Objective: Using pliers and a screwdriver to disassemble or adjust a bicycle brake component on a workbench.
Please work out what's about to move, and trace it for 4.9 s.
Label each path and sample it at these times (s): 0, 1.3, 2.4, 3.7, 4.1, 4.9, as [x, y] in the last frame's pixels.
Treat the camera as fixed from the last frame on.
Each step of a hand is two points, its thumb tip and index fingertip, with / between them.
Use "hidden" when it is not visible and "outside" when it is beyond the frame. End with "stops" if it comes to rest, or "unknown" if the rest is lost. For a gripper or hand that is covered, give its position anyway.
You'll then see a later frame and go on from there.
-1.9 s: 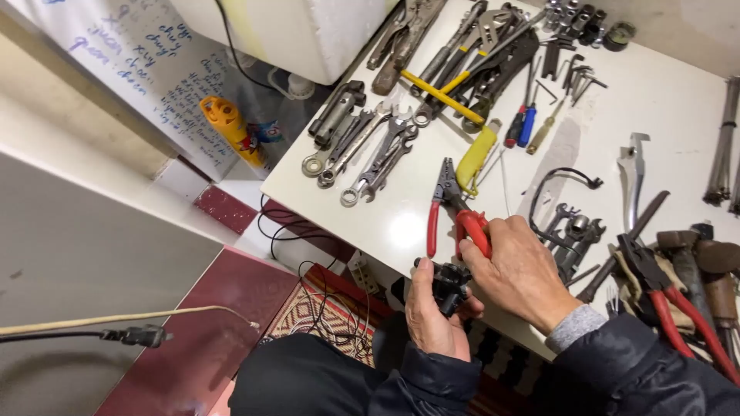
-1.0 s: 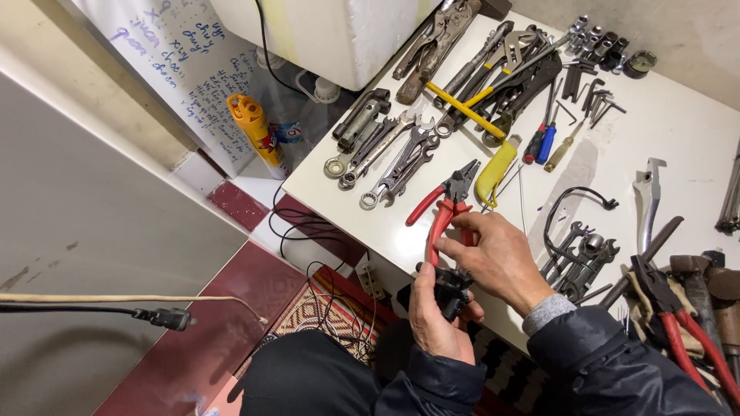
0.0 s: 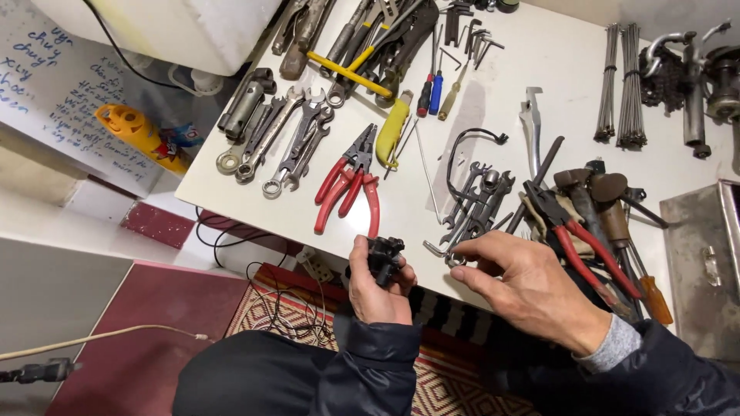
black brake lever housing: [384, 258] [381, 255] [388, 250] [408, 257] [414, 260] [422, 263]
metal tweezers: [404, 141] [403, 140] [478, 201] [449, 260] [451, 262] [457, 263]
left hand: [358, 241]/[386, 248] [355, 237]/[385, 246] [363, 232]/[395, 239] [391, 237]/[413, 244] [394, 239]/[415, 247] [405, 244]/[415, 248]
right hand: [457, 271]/[454, 255] [389, 180]/[372, 168] [513, 183]/[516, 172] [456, 278]/[449, 249] [463, 272]/[457, 256] [467, 277]/[462, 265]

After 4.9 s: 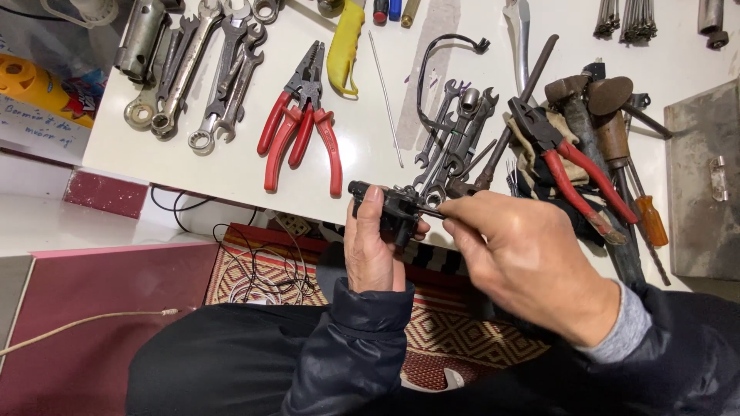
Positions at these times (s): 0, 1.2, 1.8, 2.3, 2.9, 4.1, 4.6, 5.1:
black brake lever housing: [397, 211] [381, 205] [380, 205] [380, 201] [375, 197] [379, 205] [381, 214] [383, 214]
metal tweezers: [435, 211] [456, 196] [451, 196] [455, 200] [456, 218] [455, 223] [452, 224] [451, 228]
left hand: [374, 192]/[388, 194] [347, 184]/[388, 192] [337, 193]/[394, 201] [336, 192]/[391, 199] [336, 194]/[391, 188] [342, 192]/[394, 198] [353, 194]/[393, 206] [359, 191]/[391, 198]
right hand: [448, 226]/[441, 211] [468, 208]/[455, 186] [466, 213]/[458, 196] [464, 215]/[459, 196] [474, 219]/[470, 217] [479, 218]/[482, 221] [465, 224]/[478, 224] [471, 233]/[479, 226]

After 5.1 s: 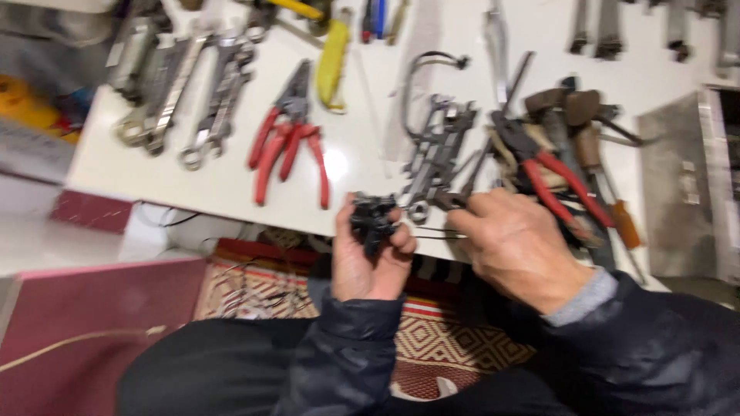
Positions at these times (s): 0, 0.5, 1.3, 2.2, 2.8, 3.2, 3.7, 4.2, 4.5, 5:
black brake lever housing: [373, 221] [381, 212] [382, 217] [395, 218] [389, 120] [427, 129] [445, 126] [471, 130] [487, 132] [469, 139]
metal tweezers: [439, 233] [462, 232] stops
rusty disc-headed metal rod: [583, 107] [583, 107] [583, 107] [583, 107] [583, 107] [588, 102] [573, 94] outside outside outside
left hand: [349, 199]/[381, 205] [354, 204]/[374, 193] [352, 201]/[376, 198] [366, 195]/[391, 195] [374, 58]/[385, 79] [419, 78]/[444, 103] [436, 79]/[465, 102] [459, 83]/[485, 110] [480, 83]/[504, 110] [470, 92]/[481, 115]
right hand: [458, 237]/[466, 230] [522, 238]/[526, 215] [519, 247]/[526, 233] [599, 209]/[604, 189] [658, 151]/[646, 147] [637, 138]/[636, 129] [609, 116]/[613, 119] outside [719, 176]/[727, 181] [712, 162]/[718, 172]

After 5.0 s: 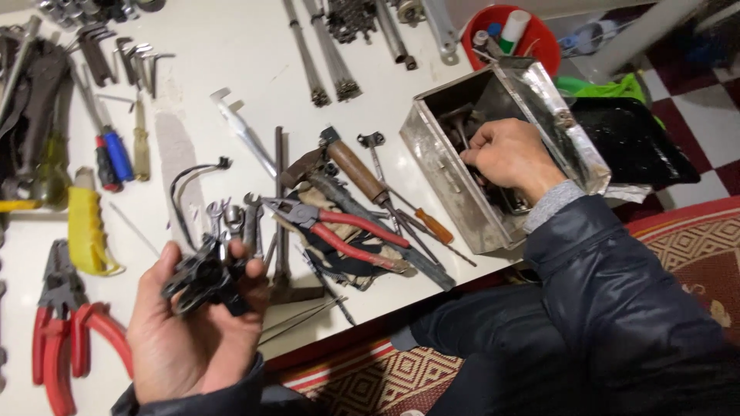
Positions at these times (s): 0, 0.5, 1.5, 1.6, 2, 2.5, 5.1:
rusty disc-headed metal rod: [459, 120] [498, 113] [496, 107] [498, 107] [493, 111] [525, 92] [455, 127]
left hand: [173, 248]/[213, 247] [169, 255]/[222, 257] [181, 238]/[229, 243] [181, 238]/[227, 242] [178, 244]/[222, 248] unknown
right hand: [463, 155]/[472, 160] [505, 144]/[508, 148] [520, 143]/[528, 131] [530, 142]/[528, 130] [515, 149]/[526, 135] [537, 133]/[544, 133] [504, 221]/[493, 216]

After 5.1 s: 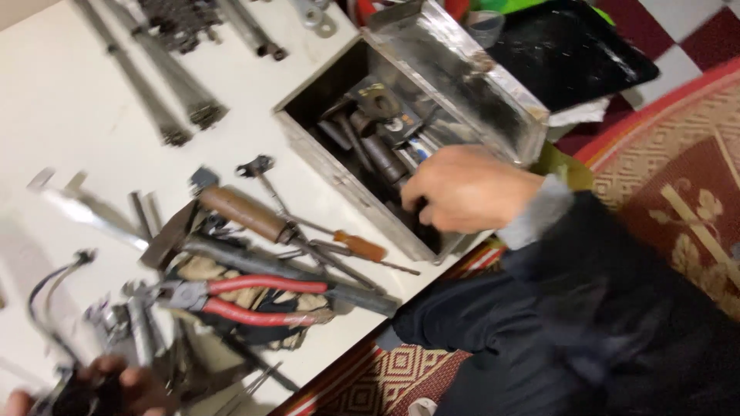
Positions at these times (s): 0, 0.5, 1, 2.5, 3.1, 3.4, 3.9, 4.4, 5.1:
black brake lever housing: hidden [78, 406] outside outside [152, 414] outside [223, 395] [223, 395] [208, 393]
large worn red-handled pliers: [197, 296] [197, 296] [198, 301] [261, 206] stops
right hand: [423, 214]/[412, 208] [275, 329]/[274, 296] [255, 345]/[240, 290] [284, 268]/[305, 203] [199, 383]/[158, 341] outside/[164, 412] [220, 407]/[187, 389] [223, 409]/[193, 383] outside/[183, 368]

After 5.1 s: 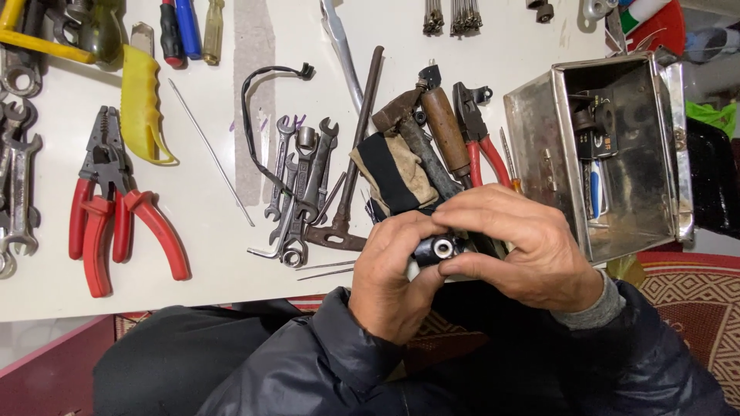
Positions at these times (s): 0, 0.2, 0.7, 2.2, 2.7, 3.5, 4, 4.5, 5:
black brake lever housing: [437, 248] [426, 230] [426, 225] [446, 238] stops
left hand: [448, 261]/[440, 227] [444, 247]/[426, 215] [408, 224]/[425, 197] [413, 225]/[438, 214] [412, 224]/[435, 211] [412, 226]/[434, 212] [413, 227]/[434, 213] [412, 225]/[436, 209] [410, 227]/[432, 218]
right hand: [442, 270]/[439, 219] [451, 272]/[449, 191] [428, 260]/[453, 194] [414, 277]/[447, 203] [417, 274]/[446, 202] [419, 277]/[451, 200] [419, 279]/[451, 201] [419, 278]/[454, 197] [420, 274]/[459, 187]

